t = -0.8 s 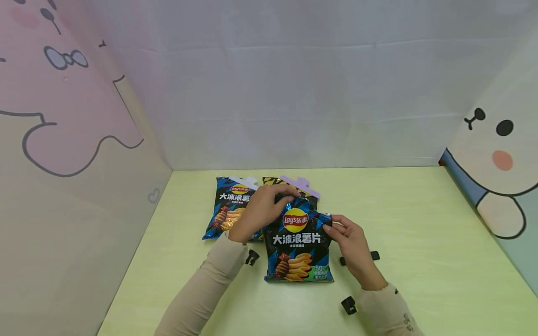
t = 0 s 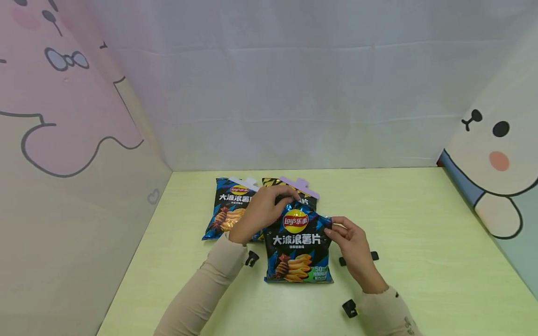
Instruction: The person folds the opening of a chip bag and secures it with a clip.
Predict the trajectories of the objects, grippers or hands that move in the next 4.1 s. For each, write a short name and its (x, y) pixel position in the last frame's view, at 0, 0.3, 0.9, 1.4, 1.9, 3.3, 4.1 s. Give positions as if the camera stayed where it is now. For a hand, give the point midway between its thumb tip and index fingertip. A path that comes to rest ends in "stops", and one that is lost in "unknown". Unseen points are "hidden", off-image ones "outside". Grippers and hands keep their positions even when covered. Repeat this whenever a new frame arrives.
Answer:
right hand: (325, 225) (325, 227) (320, 223) (318, 225) (318, 229) (322, 230) (335, 233)

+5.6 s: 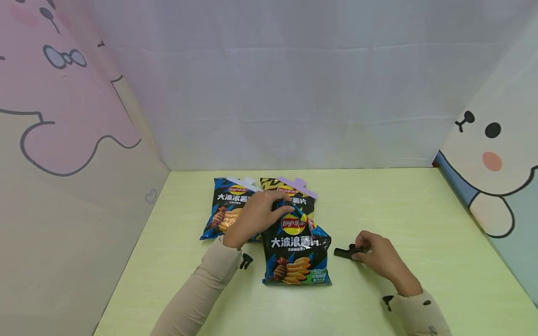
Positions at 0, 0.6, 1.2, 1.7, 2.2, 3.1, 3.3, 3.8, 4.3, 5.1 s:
black bag clip: (352, 253) (351, 249) (348, 241) (334, 236) (321, 227) (315, 222) stops
left hand: (292, 208) (293, 208) (292, 208) (293, 209) (294, 209) (294, 206) (293, 206) (286, 198) (267, 226) (284, 253)
right hand: (353, 252) (347, 247) (347, 238) (336, 233) (323, 223) (313, 217) stops

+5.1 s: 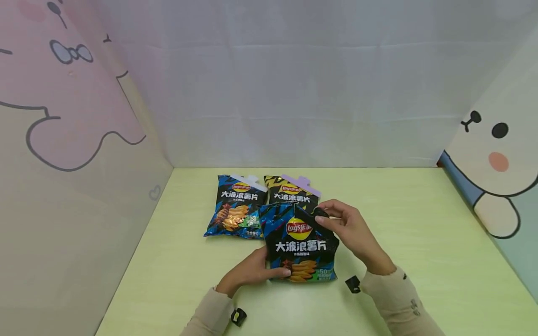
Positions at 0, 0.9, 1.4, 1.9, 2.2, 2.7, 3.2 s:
blue and black Lay's chip bag: (300, 246) (314, 222) (329, 209) (343, 201) (351, 199) (357, 204) (359, 208)
black bag clip: (317, 221) (335, 198) (349, 187) (363, 179) (368, 177) (371, 184) (370, 188)
left hand: (288, 251) (292, 235) (301, 224) (316, 217) (323, 218) (332, 223) (336, 227)
right hand: (315, 214) (335, 187) (350, 176) (363, 167) (367, 166) (369, 171) (369, 178)

